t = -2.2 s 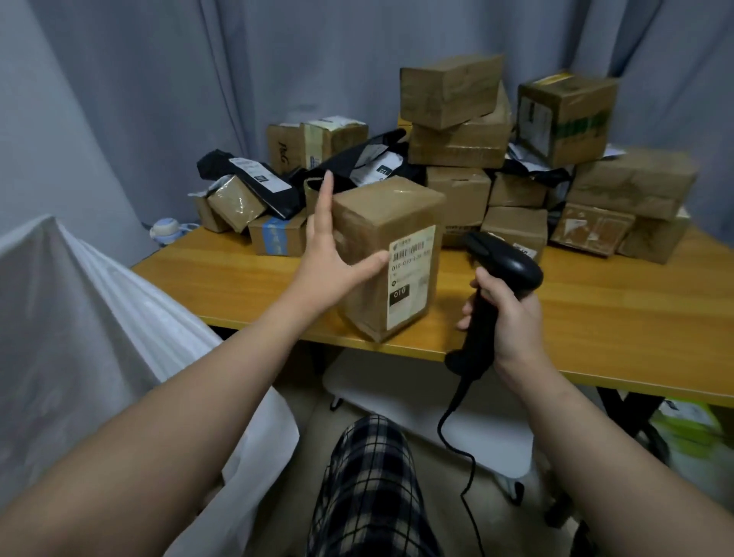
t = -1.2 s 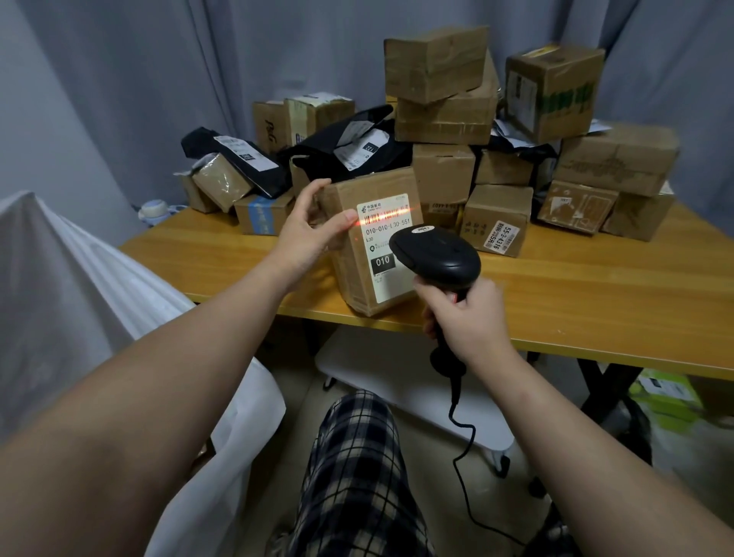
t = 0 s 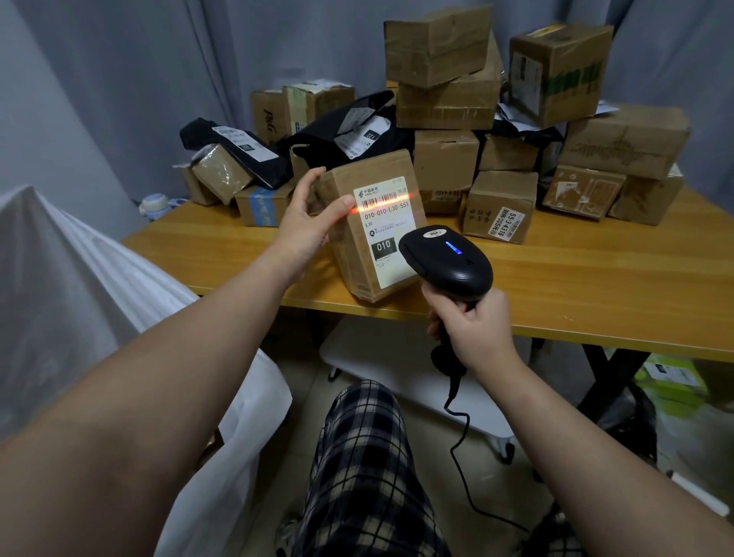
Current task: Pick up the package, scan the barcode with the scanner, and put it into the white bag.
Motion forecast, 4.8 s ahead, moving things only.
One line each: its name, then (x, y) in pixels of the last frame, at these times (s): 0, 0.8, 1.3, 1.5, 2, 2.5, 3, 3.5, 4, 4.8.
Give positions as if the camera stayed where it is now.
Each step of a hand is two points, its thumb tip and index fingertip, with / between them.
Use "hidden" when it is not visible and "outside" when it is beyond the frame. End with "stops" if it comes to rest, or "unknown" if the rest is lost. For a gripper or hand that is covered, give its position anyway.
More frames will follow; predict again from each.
black corded barcode scanner: (450, 281) (242, 336) (220, 381) (225, 382) (227, 379) (347, 275) (450, 217) (463, 225) (449, 225) (453, 257)
tall cardboard box with 010 label: (373, 226) (103, 311) (148, 361) (149, 385) (147, 394) (141, 389) hidden hidden hidden hidden
black plastic mailer with white label: (338, 124) (338, 124) (338, 124) (338, 124) (338, 124) (338, 124) (338, 124) (332, 103) (359, 121) (355, 220)
black plastic mailer with creased white label: (369, 140) (369, 140) (369, 140) (369, 140) (369, 140) (369, 140) (369, 140) (369, 140) (384, 139) (387, 260)
left hand: (351, 199)/(327, 168) (97, 334)/(30, 321) (179, 385)/(138, 370) (169, 400)/(132, 383) (172, 405)/(144, 372) (266, 284)/(255, 259) (360, 178)/(330, 101) (325, 127)/(327, 69) (347, 132)/(343, 127) (354, 190)/(358, 195)
right hand: (424, 288)/(432, 306) (228, 362)/(245, 367) (215, 395)/(223, 382) (219, 392)/(241, 378) (226, 391)/(250, 378) (326, 281)/(351, 289) (434, 195)/(429, 211) (446, 203)/(439, 218) (432, 199)/(426, 215) (429, 233)/(425, 240)

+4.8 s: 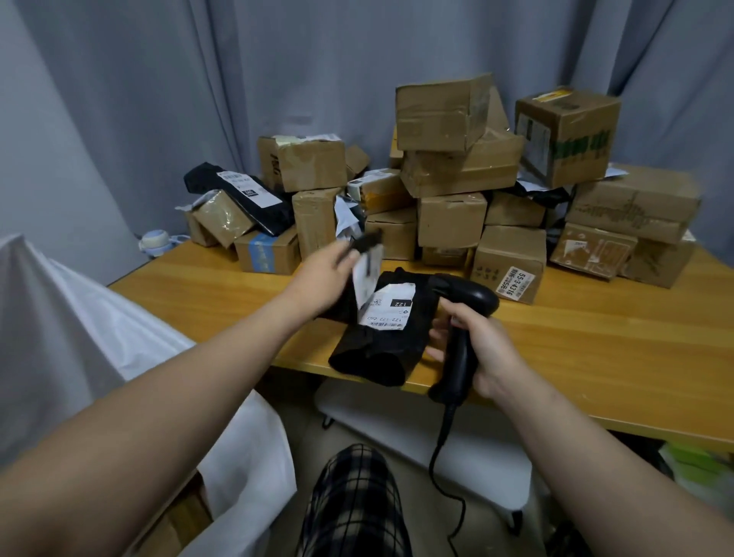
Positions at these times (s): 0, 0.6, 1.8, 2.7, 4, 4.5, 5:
black corded barcode scanner: (461, 327) (450, 344) (443, 340) (444, 342) (209, 421) (249, 412) (441, 360)
black plastic mailer with white label: (358, 276) (373, 351) (373, 295) (370, 295) (97, 460) (173, 537) hidden
black plastic mailer with creased white label: (390, 322) (408, 306) (408, 306) (408, 306) (408, 306) (408, 306) (402, 313)
left hand: (358, 251)/(362, 255) (371, 313)/(338, 320) (347, 259)/(350, 247) (345, 259)/(348, 246) (77, 436)/(85, 433) (168, 438)/(168, 434) (369, 315)/(349, 310)
right hand: (436, 301)/(431, 306) (417, 337)/(426, 332) (414, 345)/(425, 362) (416, 345)/(426, 362) (192, 448)/(219, 447) (235, 433)/(256, 434) (415, 354)/(420, 360)

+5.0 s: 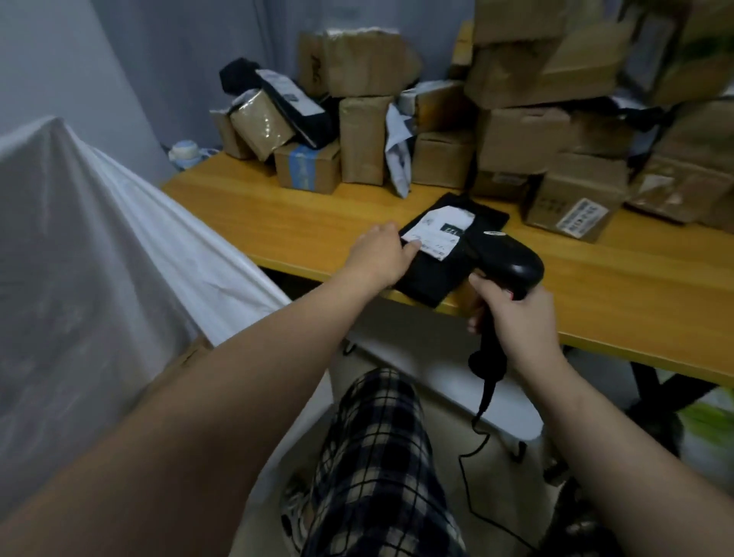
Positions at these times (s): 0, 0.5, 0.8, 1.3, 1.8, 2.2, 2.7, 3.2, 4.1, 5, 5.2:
black corded barcode scanner: (501, 285) (572, 297) (520, 295) (580, 191) (594, 227) (565, 242) (536, 256) (541, 262) (517, 261) (263, 339) (298, 320)
black plastic mailer with creased white label: (445, 243) (463, 253) (470, 250) (503, 214) (537, 189) (468, 199) (458, 199) (459, 199) (453, 179) (214, 380) (213, 352)
left hand: (418, 237)/(394, 232) (436, 252)/(412, 244) (444, 256)/(417, 257) (461, 177)/(470, 174) (494, 185)/(459, 166) (431, 190)/(431, 196) (426, 191)/(429, 196) (425, 189)/(427, 197) (406, 187)/(414, 191) (201, 396)/(195, 392) (225, 344)/(219, 350)
right hand: (472, 277)/(477, 284) (536, 295)/(541, 301) (486, 295)/(490, 290) (523, 216)/(558, 167) (537, 231)/(551, 208) (519, 235)/(537, 254) (502, 251)/(509, 276) (507, 262)/(525, 286) (486, 270)/(503, 293) (270, 361)/(282, 359) (302, 342)/(314, 342)

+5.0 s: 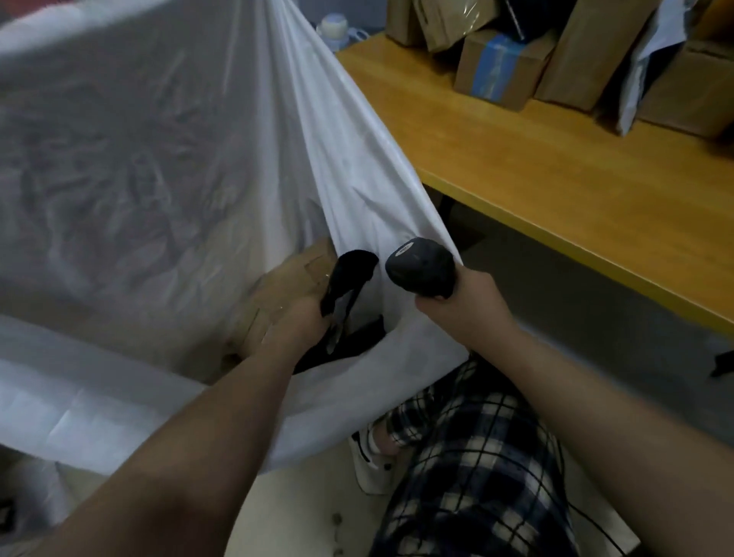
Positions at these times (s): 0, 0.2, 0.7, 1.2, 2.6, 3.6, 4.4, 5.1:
black corded barcode scanner: (422, 270) (467, 261) outside outside outside outside outside outside
black plastic mailer with creased white label: (346, 293) (370, 269) (378, 297) stops
left hand: (329, 304)/(320, 297) (374, 262)/(364, 267) outside outside outside outside outside outside
right hand: (421, 295)/(442, 299) (464, 287)/(481, 292) outside outside outside outside outside outside

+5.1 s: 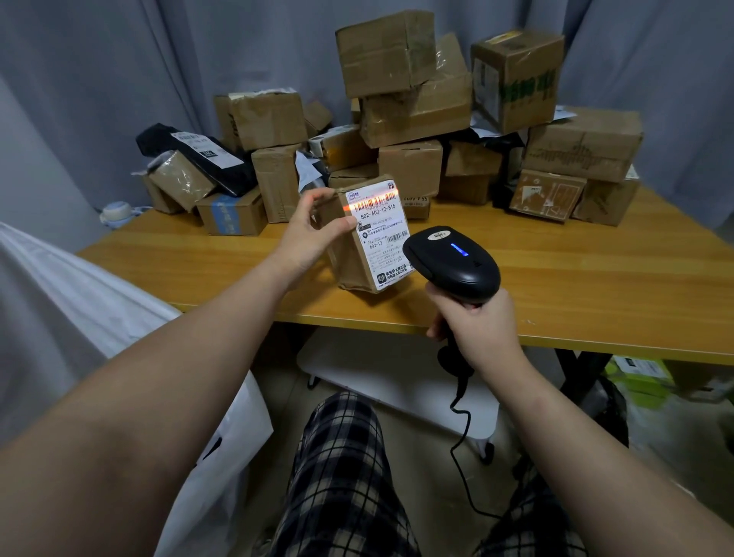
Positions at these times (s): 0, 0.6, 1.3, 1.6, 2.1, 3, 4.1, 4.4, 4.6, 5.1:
black corded barcode scanner: (455, 284) (440, 270) (169, 384) (189, 390) (256, 310) (380, 250) (465, 224) (444, 252) (434, 265) (431, 269)
small cardboard box with two white labels: (365, 235) (354, 223) (67, 416) (122, 500) hidden hidden hidden hidden hidden hidden
light grey plastic mailer with 060 label: (307, 170) (307, 170) (307, 170) (307, 170) (307, 170) (313, 185) (393, 240) (377, 233) stops
left hand: (354, 216)/(338, 192) (343, 211)/(318, 179) (99, 418)/(52, 390) (158, 488)/(157, 471) (173, 347)/(176, 338) (311, 198)/(308, 200) (355, 192)/(361, 203) (336, 205)/(343, 213) (334, 205)/(340, 214) (330, 208)/(338, 216)
right hand: (425, 286)/(430, 282) (409, 271)/(412, 259) (157, 409)/(178, 397) (182, 410)/(195, 400) (235, 315)/(240, 315) (366, 227)/(364, 244) (439, 211)/(447, 205) (418, 252)/(432, 267) (410, 268)/(427, 288) (406, 272)/(423, 291)

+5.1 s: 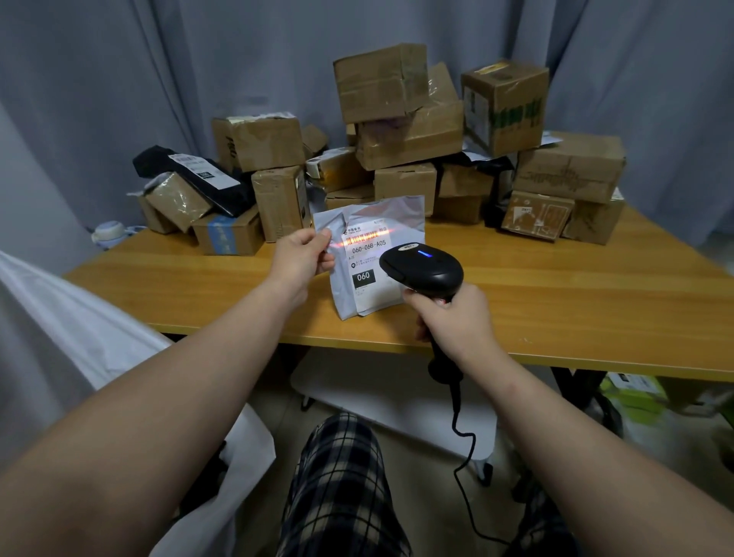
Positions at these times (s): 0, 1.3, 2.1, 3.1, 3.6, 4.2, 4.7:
black corded barcode scanner: (428, 289) (173, 378) (185, 388) (494, 127) (522, 136) (467, 263) (464, 230)
light grey plastic mailer with 060 label: (369, 255) (34, 421) (80, 433) hidden hidden hidden hidden
oblong taped cardboard box: (381, 83) (381, 83) (381, 83) (381, 83) (404, 50) (389, 234) (401, 259)
left hand: (327, 229)/(335, 237) outside (113, 421)/(119, 404) (424, 104)/(389, 7) (412, 109)/(435, 10) (382, 191)/(341, 186) (389, 255)/(371, 209)
right hand: (403, 293)/(421, 311) (161, 399)/(169, 393) (182, 408)/(195, 403) (472, 100)/(472, 116) (505, 109)/(499, 123) (436, 248)/(444, 235) (432, 235)/(452, 209)

